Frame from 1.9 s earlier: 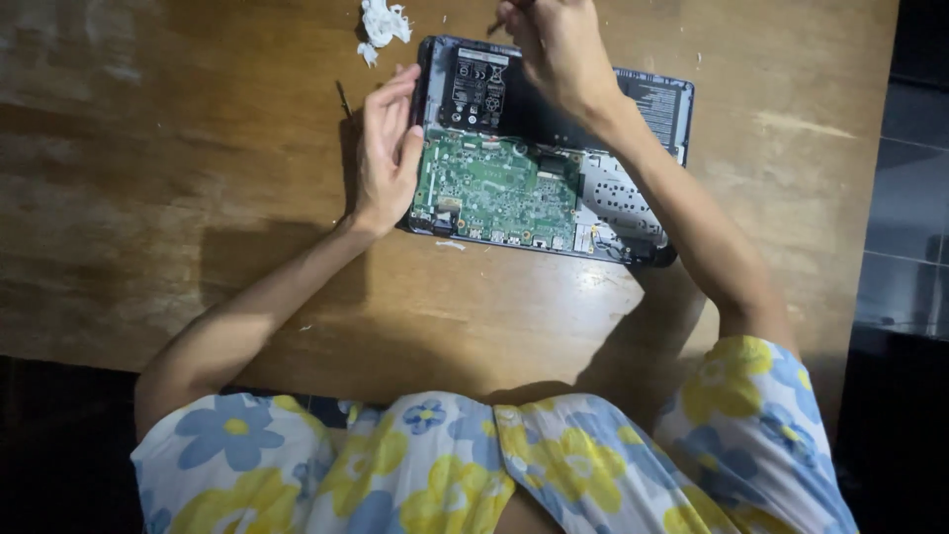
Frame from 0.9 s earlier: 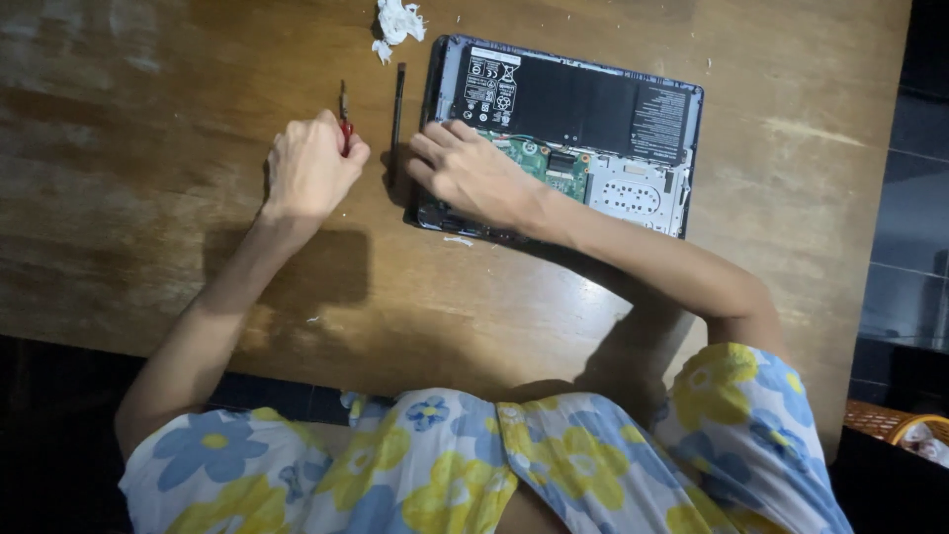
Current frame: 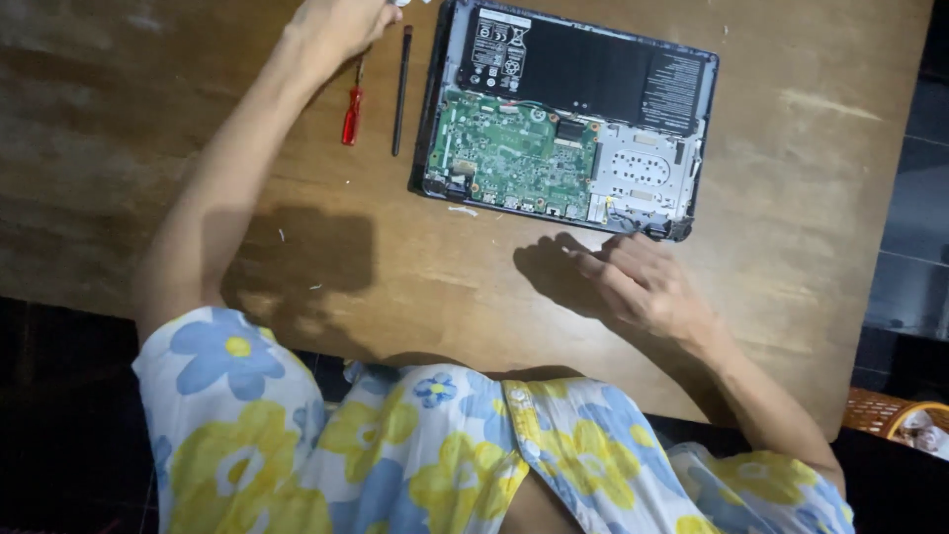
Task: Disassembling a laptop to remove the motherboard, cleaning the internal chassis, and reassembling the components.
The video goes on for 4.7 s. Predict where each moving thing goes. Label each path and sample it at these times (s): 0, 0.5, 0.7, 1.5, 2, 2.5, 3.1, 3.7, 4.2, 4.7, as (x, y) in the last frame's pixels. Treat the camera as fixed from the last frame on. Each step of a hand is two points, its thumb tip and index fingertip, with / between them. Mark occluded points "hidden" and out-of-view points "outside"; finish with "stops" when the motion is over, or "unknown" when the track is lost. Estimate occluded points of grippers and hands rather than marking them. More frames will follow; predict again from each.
crumpled white tissue: (403, 3) (514, 76) (556, 70) (661, 116) (669, 74) outside outside stops
thin black pry stick: (402, 90) (402, 90) (402, 90) (402, 90) (402, 90) (402, 90) (402, 90) (392, 93) (384, 95) (436, 14)
left hand: (392, 16)/(389, 17) (505, 73)/(512, 66) (553, 72)/(543, 89) (644, 98)/(638, 110) (658, 47)/(657, 68) outside (445, 94)/(453, 18) (389, 92)/(384, 100) (399, 90)/(388, 111) (391, 66)/(402, 67)
right hand: (590, 267)/(593, 268) (628, 270)/(622, 271) (627, 267)/(618, 265) (612, 279)/(601, 274) (611, 282)/(601, 276) (655, 251)/(650, 256) (702, 168)/(706, 135) (701, 143)/(719, 91) (473, 85)/(447, 60) (431, 57)/(431, 85)

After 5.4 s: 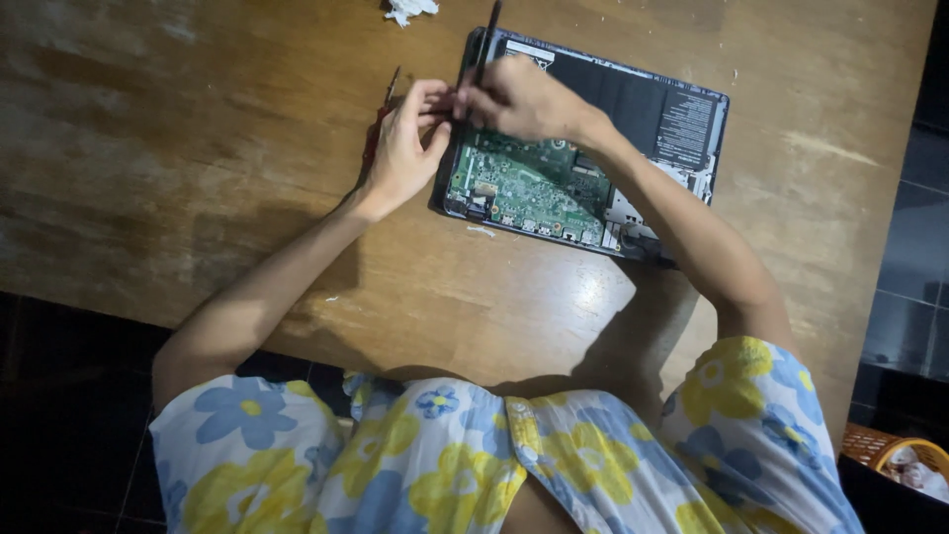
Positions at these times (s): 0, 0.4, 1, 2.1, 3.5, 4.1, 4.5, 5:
thin black pry stick: (485, 47) (498, 32) (511, 27) (451, 14) (673, 9) (758, 45) (782, 79) (780, 97)
left hand: (446, 124)/(448, 90) (448, 129)/(455, 98) (446, 130)/(464, 110) (447, 130)/(463, 110) (449, 130)/(470, 109) stops
right hand: (463, 88)/(472, 112) (473, 66)/(481, 72) (486, 52)/(495, 58) (462, 51)/(488, 51) (654, 44)/(654, 51) (729, 60)/(729, 71) (744, 92)/(745, 105) (740, 121)/(743, 130)

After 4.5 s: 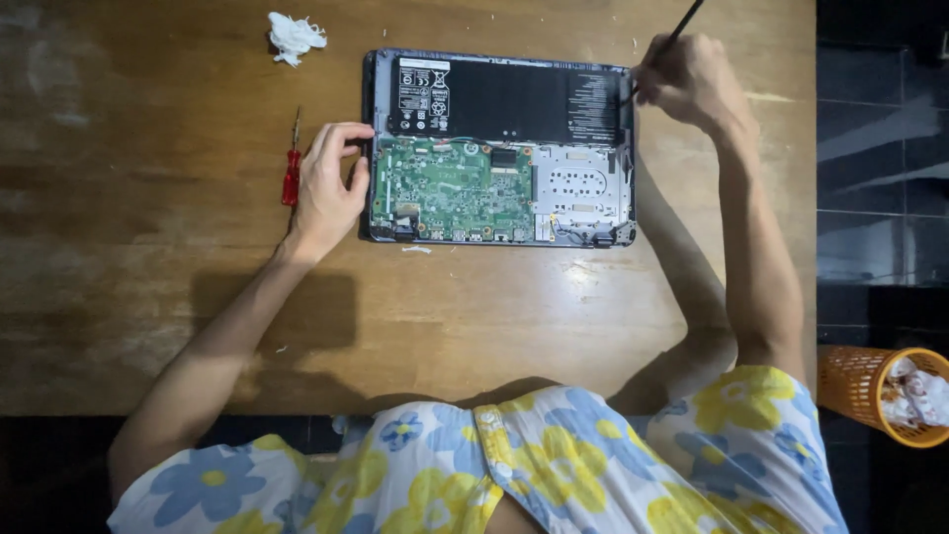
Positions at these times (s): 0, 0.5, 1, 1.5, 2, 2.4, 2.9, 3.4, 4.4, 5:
thin black pry stick: (666, 46) (668, 63) (321, 178) (320, 154) stops
red-handled craft knife: (294, 160) (294, 160) (288, 165) (356, 231) (536, 227) (577, 138) (552, 141) (540, 152) (546, 129) (546, 117)
left hand: (358, 160)/(371, 134) (348, 156)/(365, 135) (295, 167)/(268, 162) (354, 207)/(362, 214) (437, 200)/(446, 197) (436, 157)/(442, 146) (467, 152)/(482, 138) (511, 165)/(512, 164) (501, 160)/(501, 147) (501, 121)/(499, 126)
right hand: (639, 64)/(643, 76) (642, 93)/(647, 100) (346, 129)/(333, 119) (380, 271)/(346, 255) (536, 248)/(530, 238) (607, 125)/(595, 130) (571, 130)/(554, 135) (552, 131)/(544, 142) (562, 110)/(571, 130) (563, 92)/(575, 116)

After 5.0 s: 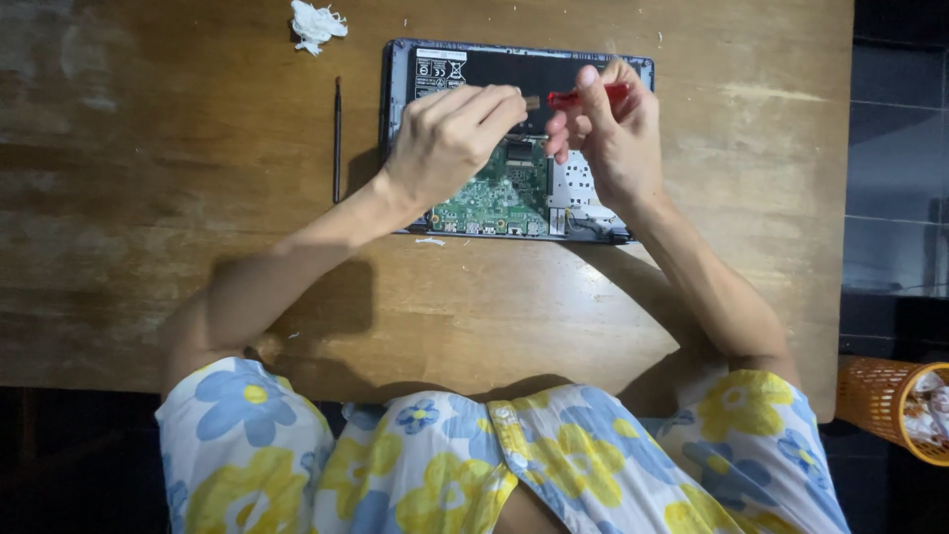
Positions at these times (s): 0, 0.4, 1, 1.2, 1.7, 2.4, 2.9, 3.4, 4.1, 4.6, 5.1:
red-handled craft knife: (564, 99) (564, 96) (579, 82) (581, 84) (590, 92) (603, 86) (586, 96) (528, 91) (338, 92) (314, 124) (300, 115)
left hand: (517, 103)/(515, 108) (526, 107)/(518, 99) (533, 73)/(538, 72) (540, 81)/(539, 79) (527, 62)/(527, 50) (512, 107)/(516, 83) (509, 112)/(505, 71) (456, 101)/(455, 66) (323, 172)/(306, 141) (306, 165)/(296, 136) (389, 147)/(380, 108)
right hand: (581, 73)/(593, 99) (576, 76)/(597, 95) (608, 57)/(608, 90) (606, 57)/(609, 92) (589, 78)/(617, 84) (606, 90)/(615, 78) (587, 98)/(595, 90) (523, 98)/(532, 87) (334, 128)/(331, 122) (343, 161)/(321, 125) (646, 128)/(651, 110)

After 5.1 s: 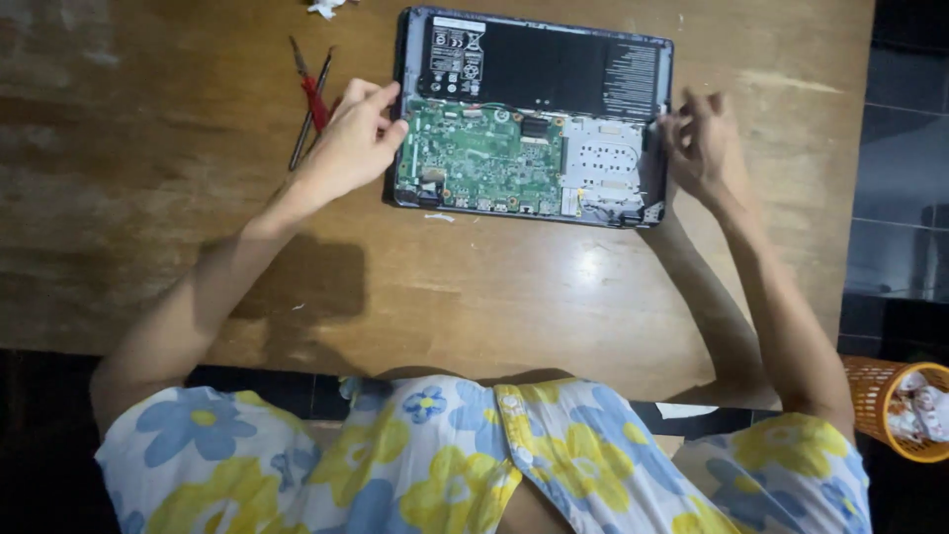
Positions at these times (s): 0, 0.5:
left hand: (403, 123)/(394, 83) (411, 101)/(409, 88)
right hand: (663, 115)/(669, 97) (687, 101)/(666, 127)

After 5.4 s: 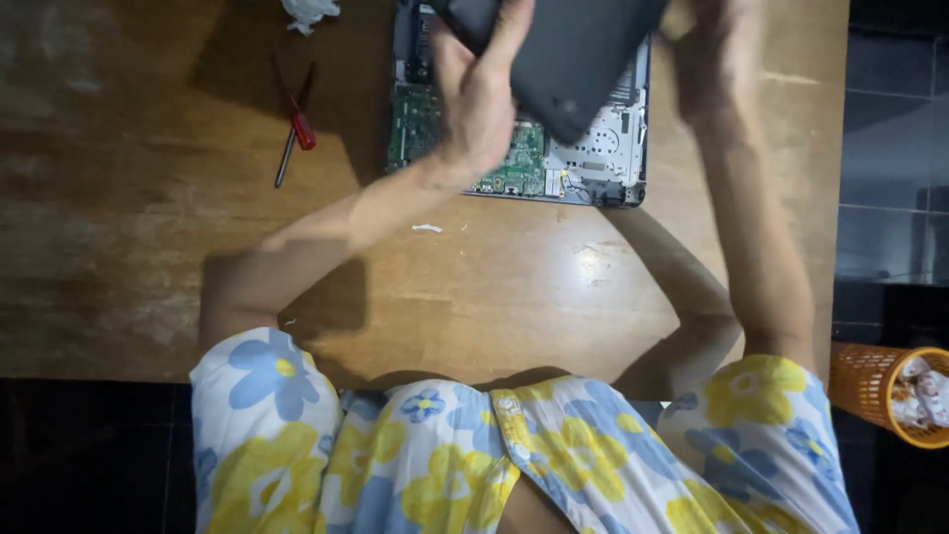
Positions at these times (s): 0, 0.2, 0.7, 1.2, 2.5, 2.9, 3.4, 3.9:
dark laptop bottom cover: (560, 37) (564, 43) (529, 92) (526, 100) (518, 102) (516, 104) (524, 104) (524, 105)
left hand: (523, 2)/outside (518, 64)/(524, 72) (397, 110)/(391, 67) (399, 136)/(381, 81) (402, 142)/(389, 94) (400, 140)/(395, 94) (445, 190)/(408, 93) (442, 194)/(416, 117)
right hand: (736, 14)/outside outside/(682, 7) (659, 27)/(653, 27) (651, 40)/(649, 36) (631, 55)/(648, 32) (632, 58)/(645, 37) (625, 157)/(646, 88) (602, 185)/(632, 104)

